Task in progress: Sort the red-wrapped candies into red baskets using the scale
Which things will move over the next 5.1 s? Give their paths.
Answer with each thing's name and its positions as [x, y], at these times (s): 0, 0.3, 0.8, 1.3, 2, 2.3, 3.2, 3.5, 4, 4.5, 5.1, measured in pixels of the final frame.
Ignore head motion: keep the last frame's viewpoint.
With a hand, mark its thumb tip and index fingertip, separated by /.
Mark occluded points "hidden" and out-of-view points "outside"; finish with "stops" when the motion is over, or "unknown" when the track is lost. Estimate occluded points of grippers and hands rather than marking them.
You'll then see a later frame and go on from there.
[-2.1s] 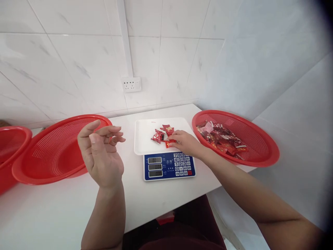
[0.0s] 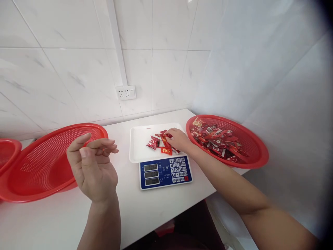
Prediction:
small orange-red candy: [166, 151] [166, 151] [166, 151] [166, 151] [166, 151] [166, 151] [166, 151] [166, 151] [166, 151] [166, 151] [165, 137]
red candy packet with yellow print: hidden hidden hidden [167, 139] [167, 139] [167, 139] [167, 139] [166, 139] [156, 134] [90, 145] [90, 145]
left hand: [86, 148]/[91, 138] [95, 146]/[99, 135] [96, 145]/[102, 136] [100, 151]/[104, 139] [146, 161]/[144, 155] [161, 145]/[158, 137] [114, 139]/[108, 134] [163, 140]/[158, 133] [157, 137]/[154, 125] [130, 137]/[126, 131] [170, 139]/[169, 138]
right hand: [167, 137]/[164, 135] [159, 144]/[157, 137] [155, 146]/[151, 139] [199, 165]/[196, 163] [196, 165]/[193, 163] stops

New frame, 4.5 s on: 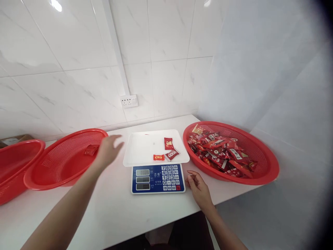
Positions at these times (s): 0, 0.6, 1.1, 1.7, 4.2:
small orange-red candy: [159, 158] [159, 144] [163, 133] [149, 152] hidden
red candy with gold emblem: [169, 144] [169, 144] [170, 140] [165, 159] hidden
red candy with white ring pattern: [172, 154] [172, 154] [172, 154] [174, 154] [85, 154]
left hand: [123, 142]/[122, 137] [163, 146]/[163, 144] [168, 134]/[166, 135] [160, 151]/[157, 155] [126, 165]/[126, 161]
right hand: [188, 176]/[187, 172] [189, 176]/[186, 172] [189, 176]/[187, 173] [169, 160]/[167, 163] [220, 147]/[219, 133]

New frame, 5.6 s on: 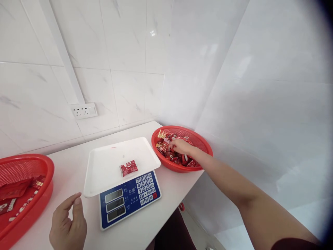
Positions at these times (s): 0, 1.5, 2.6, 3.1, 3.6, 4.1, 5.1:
red basket full of candies: [182, 148] [214, 160] [199, 154] [193, 156] stops
long red and white candy packet: hidden hidden hidden hidden [190, 131] [144, 135] [108, 171]
red candy with cream picture: hidden hidden hidden hidden hidden [152, 145] [142, 152]
left hand: [79, 200]/[78, 194] [189, 176]/[181, 171] [182, 165]/[179, 163] [137, 185]/[135, 184] [104, 190]/[103, 185] [89, 191]/[91, 187] [105, 199]/[110, 183]

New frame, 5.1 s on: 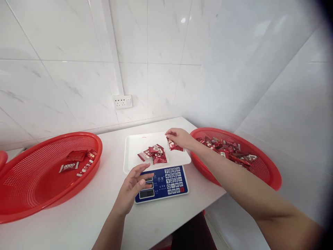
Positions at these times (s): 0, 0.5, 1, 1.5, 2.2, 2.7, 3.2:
red candy with cream picture: [174, 144] [164, 159] [219, 151] hidden hidden hidden hidden
left hand: [144, 178]/[146, 165] [146, 181]/[150, 166] [169, 198]/[172, 183] [173, 203]/[176, 189] [148, 176]/[149, 172] [152, 153]/[153, 151] [150, 151]/[151, 152]
right hand: [167, 136]/[165, 137] [156, 149]/[153, 150] [222, 145]/[217, 142] unknown

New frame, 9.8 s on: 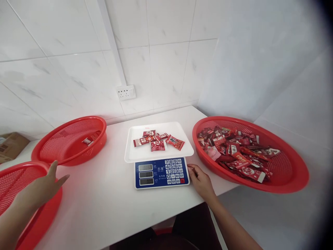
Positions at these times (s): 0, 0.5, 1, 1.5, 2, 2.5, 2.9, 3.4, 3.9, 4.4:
red perforated basket: hidden [54, 210] [63, 201] [82, 169] [81, 160] stops
long red and white candy packet: [142, 141] [142, 141] [142, 141] [142, 141] [142, 141] [143, 140] [114, 140] [82, 167] stops
small red candy with white print: [149, 133] [149, 133] [149, 133] [149, 133] [149, 133] [149, 133] [149, 133] [140, 140] [134, 132] [113, 148]

